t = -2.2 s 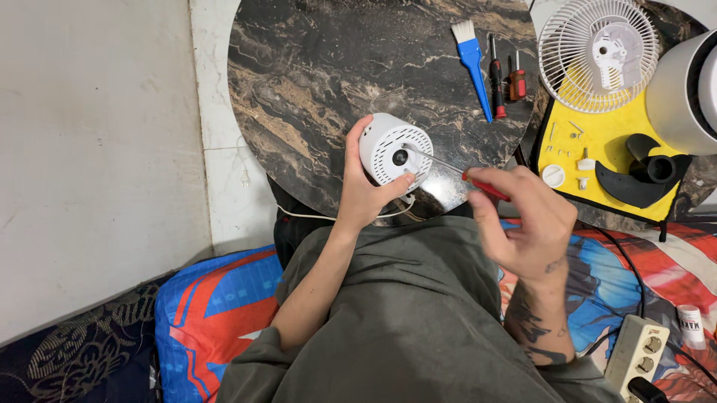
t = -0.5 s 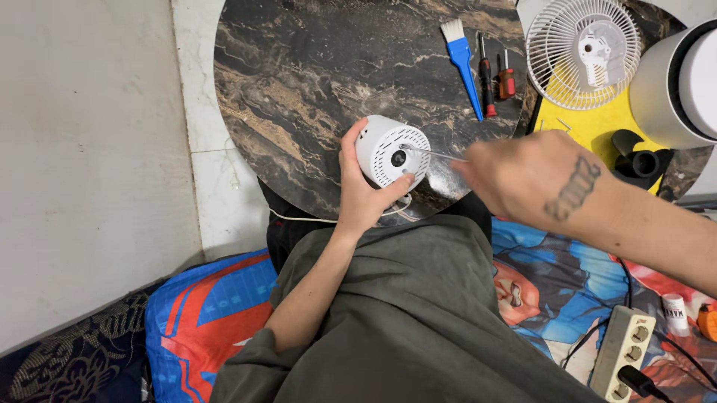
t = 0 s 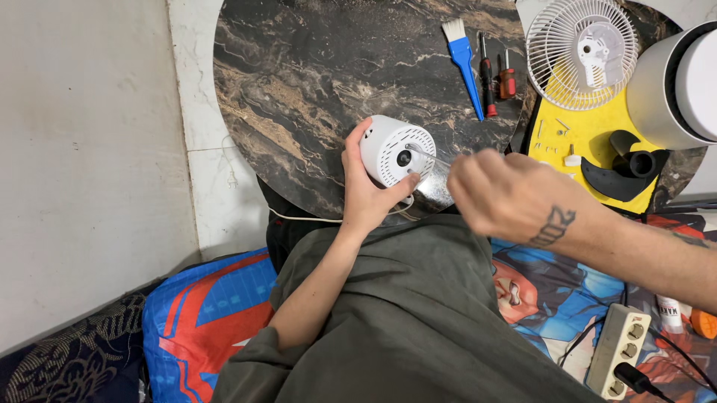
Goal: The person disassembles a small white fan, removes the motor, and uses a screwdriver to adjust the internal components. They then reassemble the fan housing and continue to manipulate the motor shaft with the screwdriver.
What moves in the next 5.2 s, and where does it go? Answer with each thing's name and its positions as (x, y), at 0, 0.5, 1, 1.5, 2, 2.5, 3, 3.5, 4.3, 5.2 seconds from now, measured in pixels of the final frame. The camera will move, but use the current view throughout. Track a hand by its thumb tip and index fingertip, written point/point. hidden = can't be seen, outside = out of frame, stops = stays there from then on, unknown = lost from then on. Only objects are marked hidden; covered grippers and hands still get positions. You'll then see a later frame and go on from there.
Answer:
white fan motor housing: (397, 152) (399, 154) (398, 154) (400, 154) (402, 154) (387, 146) (370, 131) stops
long red-handled screwdriver: (445, 163) (436, 164) (464, 171) (443, 161) (451, 165) (454, 159) (446, 150) (458, 153) (455, 158) (442, 136)
left hand: (415, 178)/(366, 121) (417, 182)/(367, 123) (415, 180)/(365, 123) (421, 180)/(370, 123) (419, 181)/(369, 124) (414, 171)/(353, 116) (400, 162)/(338, 102) (397, 159)/(332, 104) stops
right hand: (481, 185)/(472, 161) (471, 191)/(465, 162) (456, 184)/(468, 158) (477, 175)/(472, 150) (459, 168)/(459, 188) (476, 184)/(467, 163) (474, 167)/(462, 143) (463, 165)/(461, 147) (441, 161)/(444, 160) (469, 156)/(463, 142)

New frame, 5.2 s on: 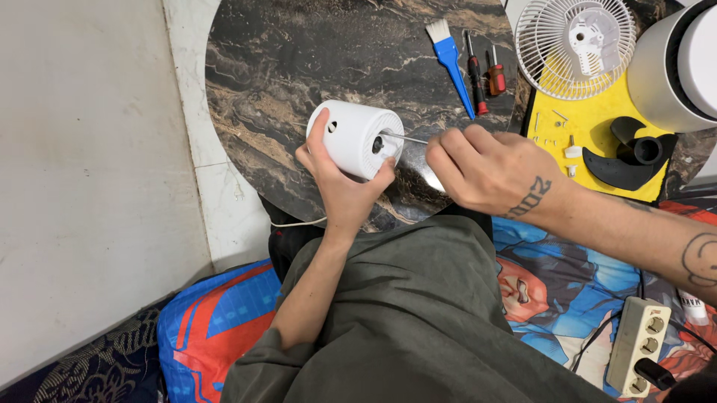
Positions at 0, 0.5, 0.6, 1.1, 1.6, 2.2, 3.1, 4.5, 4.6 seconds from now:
white fan motor housing: (355, 138) (353, 135) (352, 132) (354, 134) (357, 136) (356, 134) (357, 137) (383, 147) (381, 147)
long red-handled screwdriver: (423, 141) (426, 131) (424, 132) (418, 131) (415, 132) (408, 125) (405, 127) (610, 121) (597, 121)
left hand: (388, 161)/(322, 113) (387, 156)/(317, 110) (387, 155)/(317, 108) (389, 156)/(322, 107) (389, 159)/(324, 109) (389, 154)/(320, 107) (392, 158)/(325, 110) (396, 162)/(355, 115) (395, 163)/(353, 116)
right hand: (452, 158)/(445, 145) (446, 134)/(453, 126) (447, 142)/(449, 126) (443, 146)/(449, 135) (446, 146)/(448, 137) (434, 134)/(441, 119) (428, 142)/(438, 136) (591, 130)/(601, 126) (580, 126)/(589, 124)

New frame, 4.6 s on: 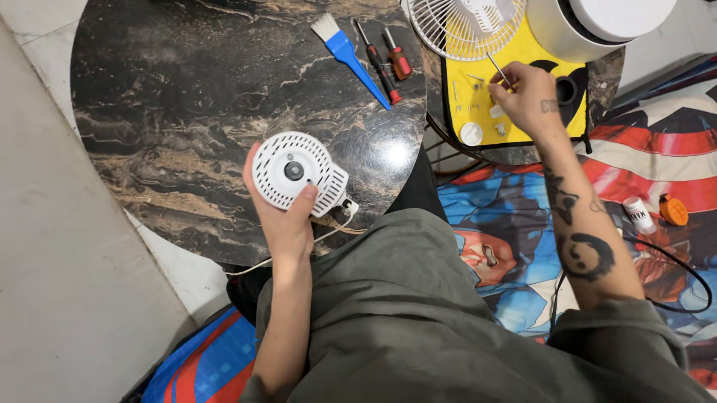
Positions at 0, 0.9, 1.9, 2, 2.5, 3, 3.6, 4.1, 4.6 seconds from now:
white fan motor housing: (296, 172) (297, 180) (301, 180) (302, 180) (306, 181) (306, 182) (307, 185) (308, 191) (310, 192)
long red-handled screwdriver: (504, 77) (510, 69) (545, 88) (546, 90) (511, 118) (478, 135) (444, 149) (397, 200) (377, 200)
small silver screw: hidden hidden (511, 91) (514, 92) (483, 118) (450, 145) (415, 159) (355, 201) (341, 212)
left hand: (314, 186)/(258, 148) (322, 199)/(255, 154) (326, 202)/(261, 157) (327, 202)/(261, 156) (330, 203)/(265, 156) (332, 205)/(267, 157) (329, 216)/(269, 160) (338, 227)/(268, 164) (337, 230)/(272, 166)
right hand: (490, 87)/(499, 82) (499, 76)/(504, 78) (514, 90)/(519, 86) (516, 93)/(520, 88) (482, 121)/(490, 110) (449, 146)/(460, 127) (416, 163)/(420, 150) (361, 200)/(359, 190) (353, 215)/(347, 200)

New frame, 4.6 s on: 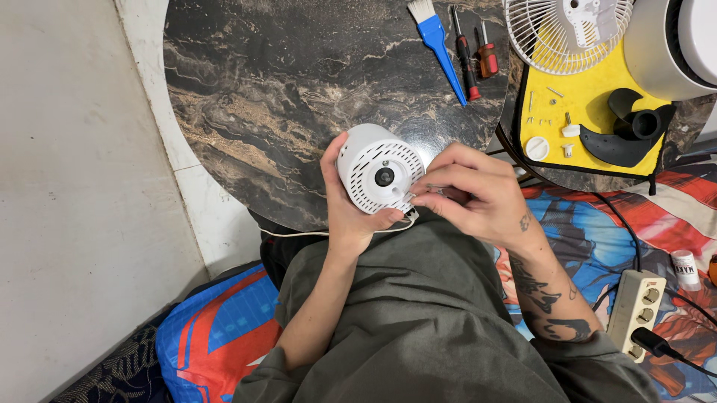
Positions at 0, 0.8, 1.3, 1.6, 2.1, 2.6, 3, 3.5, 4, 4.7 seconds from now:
white fan motor housing: (380, 170) (384, 171) (383, 172) (378, 169) (357, 158) (357, 159) (356, 161) (356, 161) (352, 161) (346, 157)
long red-handled screwdriver: (450, 193) (439, 189) (441, 189) (477, 184) (441, 196) (437, 197) (434, 198) (432, 199) (433, 198) (428, 187)
small silver screw: (409, 197) (402, 195) (402, 194) (397, 190) (383, 177) (386, 178) (386, 179) (388, 178) (386, 177) (379, 172)
left hand: (403, 214)/(344, 135) (408, 219)/(350, 137) (406, 218)/(349, 138) (404, 215)/(341, 135) (399, 195)/(313, 137) (400, 193)/(315, 141) (399, 194)/(313, 140) (400, 191)/(313, 142) (395, 188)/(308, 142) (387, 178)/(305, 142)
right hand: (421, 202)/(419, 186) (412, 207)/(410, 186) (414, 209)/(412, 179) (468, 190)/(448, 160) (457, 214)/(446, 190) (450, 215)/(442, 189) (447, 213)/(444, 190) (448, 218)/(446, 196) (445, 215)/(449, 207) (431, 201)/(445, 195)

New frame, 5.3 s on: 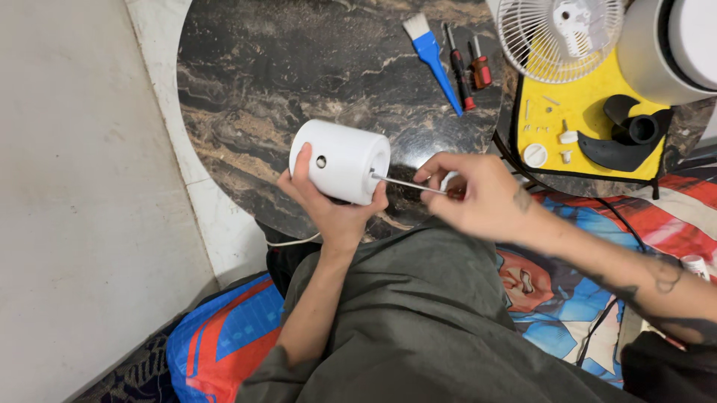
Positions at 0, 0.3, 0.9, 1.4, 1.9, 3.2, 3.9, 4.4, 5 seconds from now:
long red-handled screwdriver: (444, 193) (435, 191) (438, 194) (435, 193) (430, 195) (429, 184) (433, 185) (434, 192) (442, 187)
right hand: (432, 199)/(425, 185) (425, 204)/(427, 180) (451, 197)/(455, 187) (451, 196)/(454, 186) (438, 206)/(440, 191) (427, 182)/(434, 183) (431, 182)/(429, 189) (463, 202)/(443, 182) (450, 183)/(452, 205)

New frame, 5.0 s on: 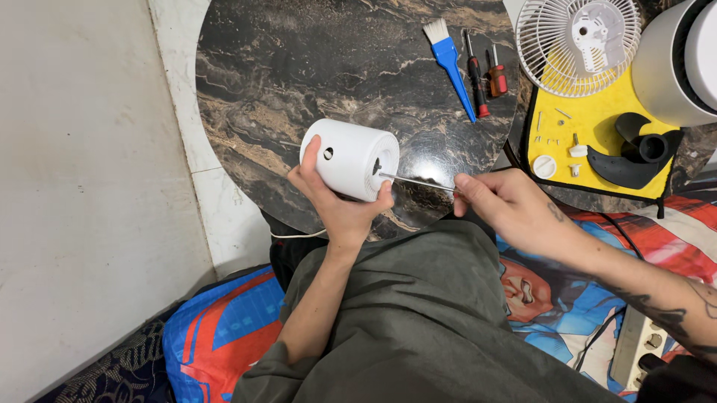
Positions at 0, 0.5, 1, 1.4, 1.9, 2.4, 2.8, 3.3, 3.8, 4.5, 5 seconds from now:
white fan motor housing: (350, 160) (347, 160) (350, 161) (377, 160) (366, 165) (353, 168) (359, 174) (355, 176) (350, 172) (348, 175) (351, 179)
long red-handled screwdriver: (453, 190) (435, 195) (443, 189) (472, 177) (454, 190) (447, 189) (443, 196) (436, 192) (433, 192) (422, 199) (418, 202)
left hand: (386, 181)/(313, 140) (382, 177)/(304, 142) (305, 182)/(296, 154) (342, 170)/(336, 152) (348, 171)/(329, 142) (321, 159)/(316, 158) (354, 175)/(319, 142) (341, 162)/(331, 149) (336, 157)/(325, 144) (334, 160)/(321, 147) (341, 168)/(331, 152)
right hand: (461, 187)/(461, 209) (443, 212)/(440, 189) (446, 196)/(451, 193) (477, 179)/(475, 182) (456, 196)/(457, 181) (450, 198)/(451, 184) (447, 203)/(446, 189) (437, 195)/(436, 188) (431, 194)/(434, 185) (424, 209)/(423, 194) (422, 209)/(419, 205)

